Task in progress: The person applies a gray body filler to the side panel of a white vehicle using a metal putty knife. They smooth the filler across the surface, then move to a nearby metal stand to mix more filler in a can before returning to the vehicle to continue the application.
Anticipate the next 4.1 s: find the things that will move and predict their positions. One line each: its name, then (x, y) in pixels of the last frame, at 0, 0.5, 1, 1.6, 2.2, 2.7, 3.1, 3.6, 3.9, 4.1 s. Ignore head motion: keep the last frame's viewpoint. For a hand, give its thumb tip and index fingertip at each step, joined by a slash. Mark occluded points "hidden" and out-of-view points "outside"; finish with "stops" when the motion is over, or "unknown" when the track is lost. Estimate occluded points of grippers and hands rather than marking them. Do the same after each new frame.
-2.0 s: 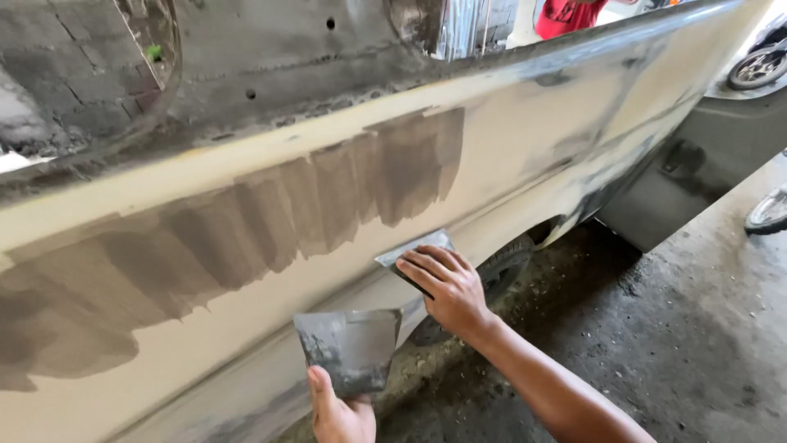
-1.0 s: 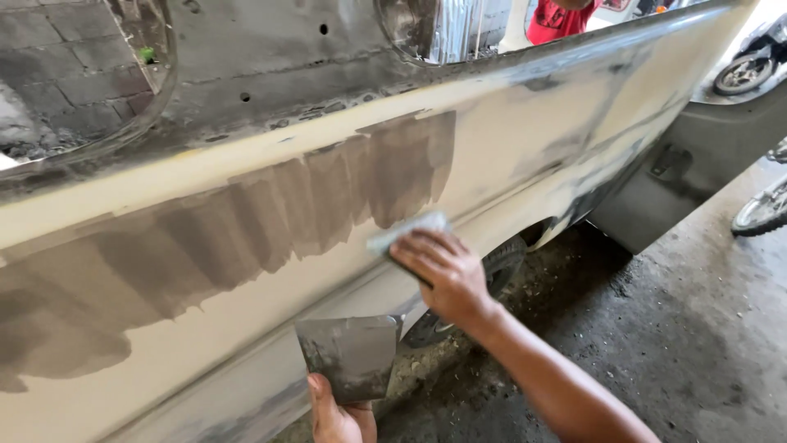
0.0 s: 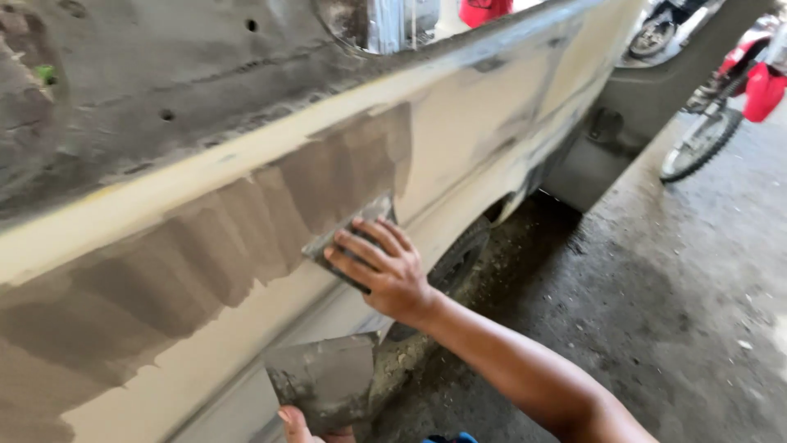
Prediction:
metal putty blade coated with gray filler: (323, 379) (321, 382) (317, 388) (370, 317) (419, 277) (407, 274) (388, 280) (385, 293) (396, 288) (396, 287)
metal putty spreader with dark grip edge: (353, 239) (337, 199) (339, 254) (412, 290) (460, 244) (471, 167) (443, 98) (435, 142) (433, 193) (435, 194)
left hand: (281, 408)/(294, 382) (277, 414)/(290, 376) (271, 422)/(287, 383) (343, 341)/(353, 304) (412, 300)/(395, 279) (386, 296)/(377, 276) (363, 303)/(360, 280) (356, 313)/(349, 298) (368, 309)/(362, 287) (369, 308)/(363, 288)
right hand: (359, 261)/(329, 250) (348, 219)/(317, 205) (343, 279)/(312, 276) (439, 309)/(404, 285) (473, 274)/(447, 245) (493, 178)/(470, 168) (447, 119)/(427, 99) (433, 163)/(421, 151) (428, 210)/(417, 200) (439, 212)/(424, 204)

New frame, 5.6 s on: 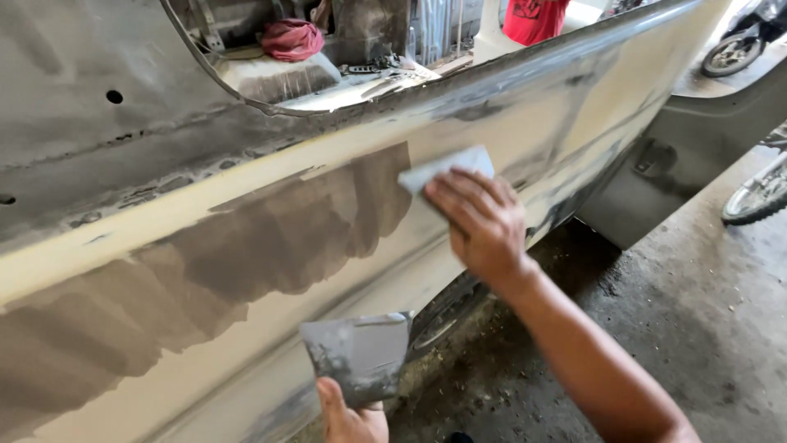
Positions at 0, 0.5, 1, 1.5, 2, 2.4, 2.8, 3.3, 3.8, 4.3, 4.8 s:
metal putty blade coated with gray filler: (358, 357) (379, 326) (403, 305) (404, 323) (390, 325) (433, 280) (443, 280) (440, 275) (429, 289) (428, 305) (416, 316)
metal putty spreader with dark grip edge: (448, 178) (450, 173) (484, 211) (448, 165) (452, 250) (489, 241) (487, 245) (483, 297) (509, 122) (493, 142) (473, 213)
left hand: (318, 382)/(327, 349) (342, 347)/(346, 322) (375, 319)/(376, 289) (369, 341)/(367, 313) (360, 351)/(358, 320) (415, 301)/(408, 273) (429, 303)/(419, 274) (418, 292)/(419, 271) (405, 309)/(398, 287) (407, 320)/(397, 301) (389, 332)/(380, 312)
right hand: (450, 199)/(430, 187) (436, 198)/(426, 181) (496, 225)/(476, 215) (449, 188)/(422, 168) (454, 262)/(437, 256) (505, 265)/(481, 238) (503, 267)/(479, 242) (503, 306)/(477, 290) (510, 142)/(493, 122) (477, 164)/(471, 147) (464, 234)/(453, 219)

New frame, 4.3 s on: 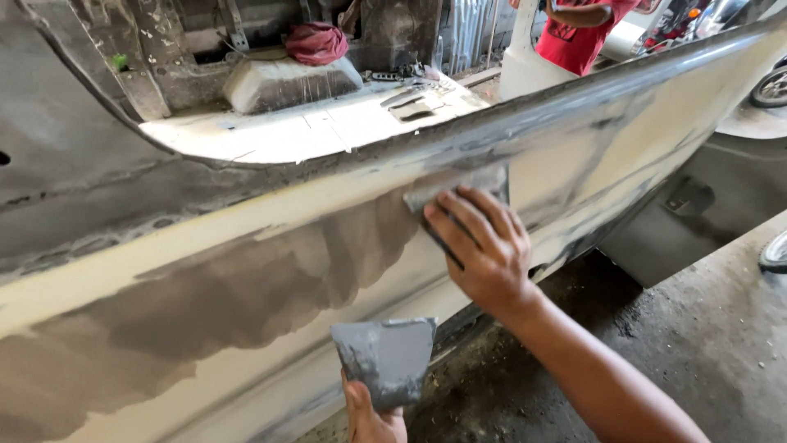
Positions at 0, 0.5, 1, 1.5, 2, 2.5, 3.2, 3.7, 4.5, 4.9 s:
metal putty blade coated with gray filler: (385, 359) (371, 368) (361, 375) (358, 381) (346, 385) (344, 390) (346, 386) (354, 377) (368, 364) (379, 359)
metal putty spreader with dark grip edge: (459, 203) (444, 266) (452, 191) (438, 215) (421, 295) (434, 229) (468, 202) (442, 260) (467, 244) (512, 186)
left hand: (354, 378)/(355, 347) (334, 387)/(337, 355) (324, 401)/(325, 365) (321, 405)/(321, 369) (305, 414)/(311, 371) (301, 420)/(308, 375) (305, 414)/(312, 369) (313, 405)/(321, 361) (329, 389)/(337, 355) (343, 382)/(342, 344)
right hand: (440, 223)/(432, 207) (432, 287)/(420, 271) (450, 218)/(433, 201) (416, 239)/(409, 225) (421, 316)/(403, 300) (417, 255)/(405, 240) (468, 223)/(449, 206) (429, 282)/(419, 269) (453, 264)/(442, 252) (506, 204)/(489, 190)

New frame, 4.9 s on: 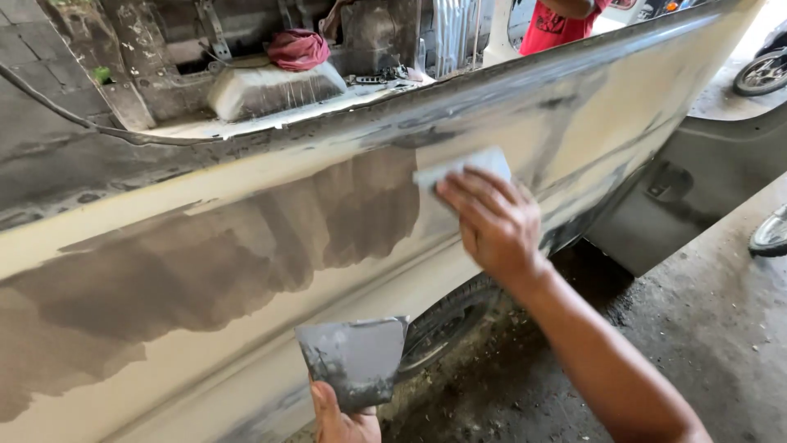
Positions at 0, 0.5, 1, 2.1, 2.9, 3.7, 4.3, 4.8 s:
metal putty blade coated with gray filler: (353, 361) (353, 355) (359, 346) (352, 333) (396, 331) (382, 332) (402, 362) (410, 362)
metal putty spreader with dark grip edge: (464, 178) (448, 187) (449, 199) (424, 278) (457, 305) (419, 336) (469, 278) (528, 145)
left hand: (314, 387)/(317, 349) (313, 383)/(318, 350) (322, 377)/(323, 333) (315, 361)/(322, 326) (379, 356)/(365, 330) (386, 345)/(375, 314) (374, 373)/(380, 348) (366, 365)/(372, 357)
right hand: (459, 197)/(441, 184) (436, 208)/(420, 194) (441, 215)/(427, 206) (431, 288)/(409, 281) (461, 297)/(452, 285) (420, 325)/(406, 310) (482, 266)/(472, 256) (534, 162)/(512, 143)

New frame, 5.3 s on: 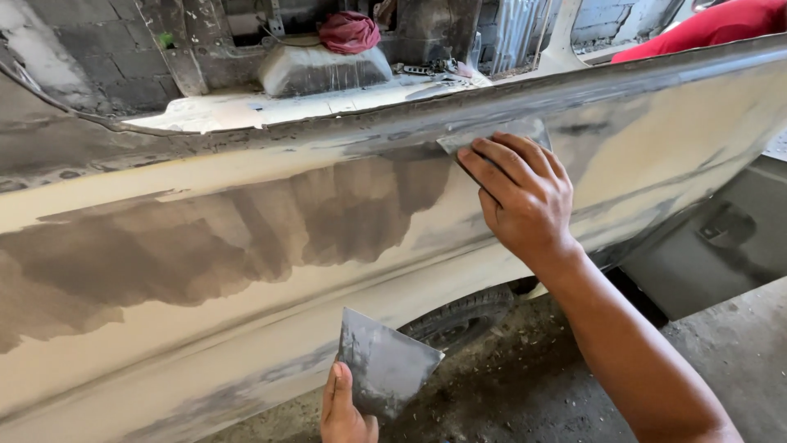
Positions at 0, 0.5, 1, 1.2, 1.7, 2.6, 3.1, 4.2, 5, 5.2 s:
metal putty spreader with dark grip edge: (497, 150) (466, 220) (473, 166) (454, 149) (439, 227) (451, 176) (433, 222) (468, 175) (476, 185) (457, 162)
left hand: (337, 366)/(347, 350) (343, 360)/(351, 344) (358, 362)/(354, 344) (337, 352)/(354, 339) (355, 374)/(335, 347) (327, 359)/(343, 344) (325, 354)/(341, 346) (345, 390)/(329, 361) (361, 371)/(344, 344) (356, 380)/(341, 350)
right hand: (484, 172)/(465, 153) (445, 238)/(437, 223) (463, 184)/(447, 173) (442, 172)/(421, 154) (421, 247)/(408, 230) (433, 200)/(417, 184) (427, 241)/(405, 227) (455, 192)/(439, 181) (462, 210)/(447, 196) (443, 180)/(424, 166)

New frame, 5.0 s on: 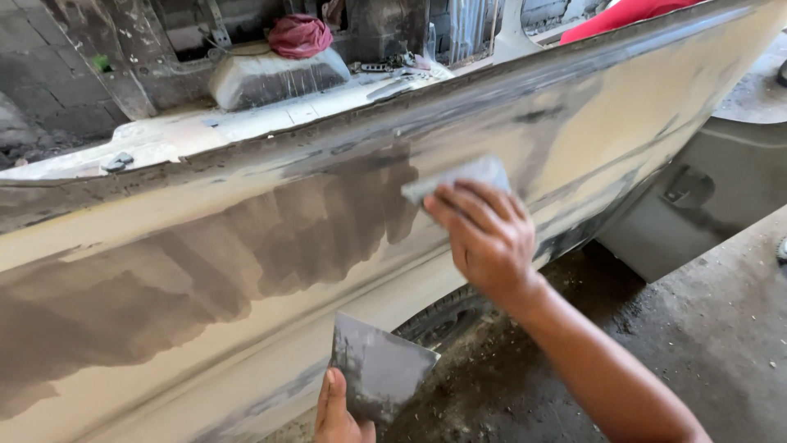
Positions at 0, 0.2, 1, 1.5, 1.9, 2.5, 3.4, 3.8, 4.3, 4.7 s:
metal putty blade coated with gray filler: (378, 368) (382, 368) (377, 369) (392, 347) (392, 327) (441, 336) (349, 430) outside outside outside
metal putty spreader with dark grip edge: (457, 188) (435, 168) (473, 297) (462, 357) (499, 364) (478, 344) (390, 390) outside outside outside
left hand: (360, 388)/(340, 363) (357, 399)/(337, 370) (338, 365)/(347, 344) (357, 346)/(368, 336) (351, 334)/(364, 313) (433, 354)/(430, 324) outside/(336, 422) outside outside outside
right hand: (446, 215)/(428, 202) (422, 188)/(401, 176) (482, 291)/(478, 276) (481, 353)/(466, 334) (513, 347)/(497, 335) (486, 336)/(478, 315) (388, 372)/(376, 354) outside outside outside

